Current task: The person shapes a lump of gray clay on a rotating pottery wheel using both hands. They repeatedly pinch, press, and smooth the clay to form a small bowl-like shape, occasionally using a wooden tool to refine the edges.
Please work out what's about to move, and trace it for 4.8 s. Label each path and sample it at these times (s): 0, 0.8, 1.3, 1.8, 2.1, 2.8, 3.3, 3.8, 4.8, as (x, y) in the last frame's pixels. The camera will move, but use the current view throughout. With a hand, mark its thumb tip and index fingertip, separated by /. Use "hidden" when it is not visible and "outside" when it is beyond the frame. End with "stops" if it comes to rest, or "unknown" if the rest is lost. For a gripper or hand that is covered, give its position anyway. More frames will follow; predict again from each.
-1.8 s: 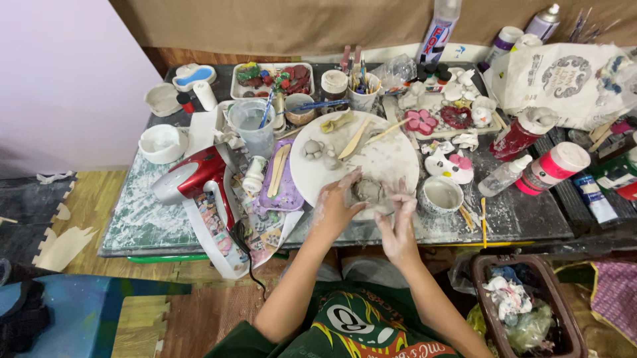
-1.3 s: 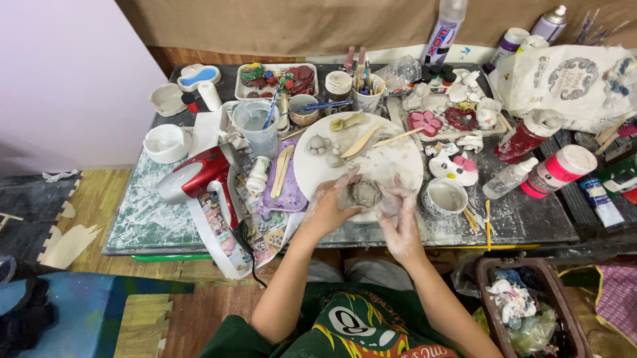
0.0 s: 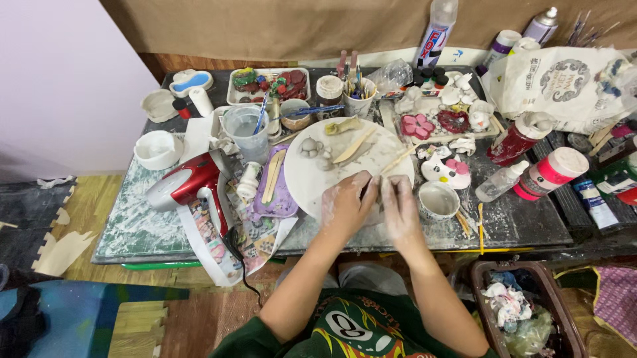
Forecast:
gray clay bowl: (366, 193) (358, 194) (358, 194) (358, 194) (358, 194) (358, 194) (358, 194) (352, 192) (351, 195)
small piece of gray clay: (378, 180) (407, 191) (396, 190) (385, 193) (386, 196) (408, 195) (369, 213) (386, 203) (362, 204)
left hand: (375, 182)/(370, 183) (372, 169)/(373, 170) (388, 184)/(383, 182) (381, 188)/(373, 192) (382, 194)/(374, 200) (387, 172)/(387, 159) (364, 221)/(370, 210) (343, 214)/(335, 177) (357, 214)/(344, 170)
right hand: (385, 188)/(382, 191) (408, 191)/(397, 202) (406, 196)/(395, 189) (392, 202)/(391, 194) (396, 202)/(393, 194) (421, 200)/(421, 190) (382, 225)/(382, 215) (390, 211)/(391, 203) (375, 225)/(364, 204)

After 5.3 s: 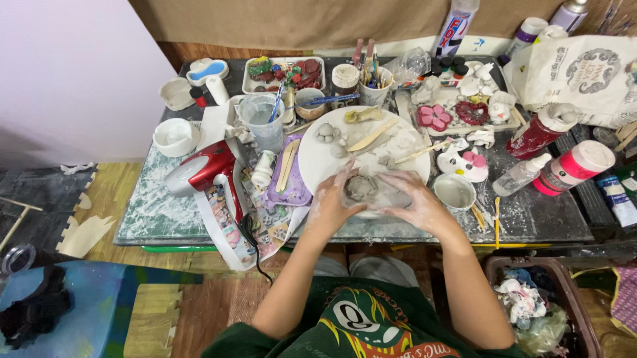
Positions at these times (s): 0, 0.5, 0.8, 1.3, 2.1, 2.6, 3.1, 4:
left hand: (367, 210)/(352, 156) (365, 206)/(353, 161) (363, 206)/(340, 160) (355, 214)/(343, 165) (356, 216)/(340, 172) (353, 193)/(344, 171) (353, 185)/(347, 173) (347, 186)/(346, 174)
right hand: (383, 214)/(378, 175) (372, 216)/(373, 178) (360, 220)/(371, 186) (373, 208)/(372, 179) (367, 206)/(370, 172) (359, 208)/(368, 173) (357, 207)/(366, 171) (350, 204)/(359, 162)

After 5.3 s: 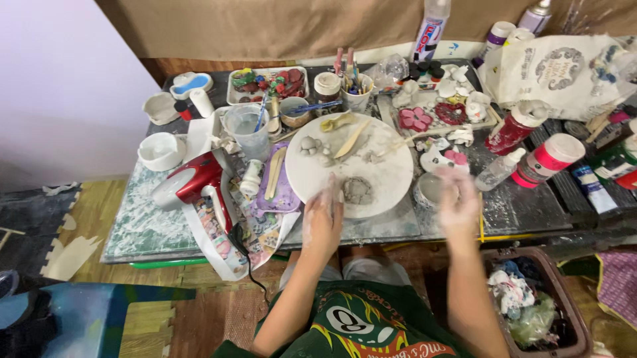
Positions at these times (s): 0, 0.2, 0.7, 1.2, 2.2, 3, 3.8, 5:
gray clay bowl: (356, 190) (356, 190) (356, 190) (344, 192) (343, 191) (353, 191) (355, 194) (368, 189)
left hand: (337, 202)/(332, 177) (338, 200)/(331, 175) (343, 207)/(333, 175) (348, 207)/(327, 167) (348, 208)/(331, 181) (348, 206)/(340, 188) (336, 200)/(331, 172) (345, 216)/(328, 175)
right hand: (443, 180)/(440, 170) (447, 194)/(448, 179) (427, 197)/(428, 182) (355, 207)/(350, 186) (357, 202)/(349, 184) (361, 187)/(356, 171) (362, 198)/(360, 176) (356, 199)/(367, 166)

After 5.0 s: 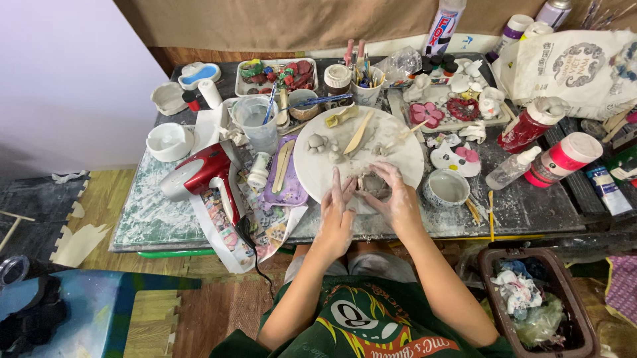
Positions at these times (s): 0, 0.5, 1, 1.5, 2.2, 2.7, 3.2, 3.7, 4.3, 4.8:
gray clay bowl: (374, 185) (372, 189) (367, 188) (359, 189) (367, 188) (365, 187) (365, 188) (363, 188) (356, 189) (355, 188)
left hand: (351, 212)/(334, 170) (361, 211)/(348, 161) (359, 211)/(344, 155) (367, 211)/(348, 154) (379, 205)/(354, 155) (377, 205)/(352, 151) (375, 205)/(353, 155) (374, 204)/(355, 157) (363, 207)/(349, 157) (364, 206)/(348, 156)
right hand: (362, 195)/(374, 161) (385, 200)/(383, 161) (380, 200)/(373, 164) (381, 198)/(375, 173) (380, 178)/(384, 167) (385, 180)/(382, 170) (378, 184)/(381, 175) (381, 189)/(380, 182) (383, 186)/(384, 183) (368, 184)/(369, 178)

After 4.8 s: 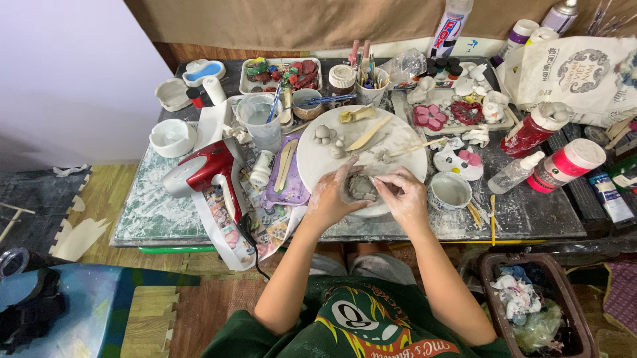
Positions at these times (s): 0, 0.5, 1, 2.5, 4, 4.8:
left hand: (370, 206)/(356, 154) (369, 206)/(352, 159) (371, 205)/(354, 166) (369, 204)/(351, 164) stops
right hand: (375, 183)/(377, 177) (378, 181)/(381, 175) (377, 184)/(382, 176) (379, 199)/(372, 172) (371, 200)/(373, 161) (374, 201)/(371, 157)

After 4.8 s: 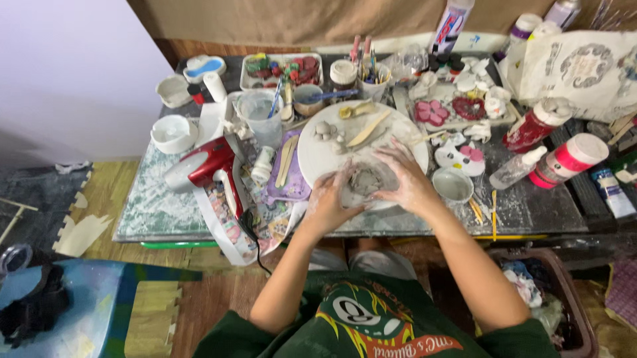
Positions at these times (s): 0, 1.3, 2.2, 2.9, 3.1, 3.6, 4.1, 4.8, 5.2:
gray clay bowl: (364, 181) (349, 179) (350, 179) (355, 181) (356, 180) (360, 178) (364, 184) stops
left hand: (365, 211)/(347, 160) (342, 189)/(334, 162) (344, 163)/(344, 151) (346, 169)/(340, 152) (345, 170)/(342, 154) (346, 171)/(347, 155) (358, 173)/(355, 155) stops
right hand: (375, 198)/(373, 154) (361, 186)/(363, 160) (369, 181)/(368, 163) (354, 202)/(375, 161) (353, 200)/(373, 164) (357, 192)/(376, 158) (376, 176)/(380, 171) (380, 176)/(378, 172) (375, 177)/(377, 175)

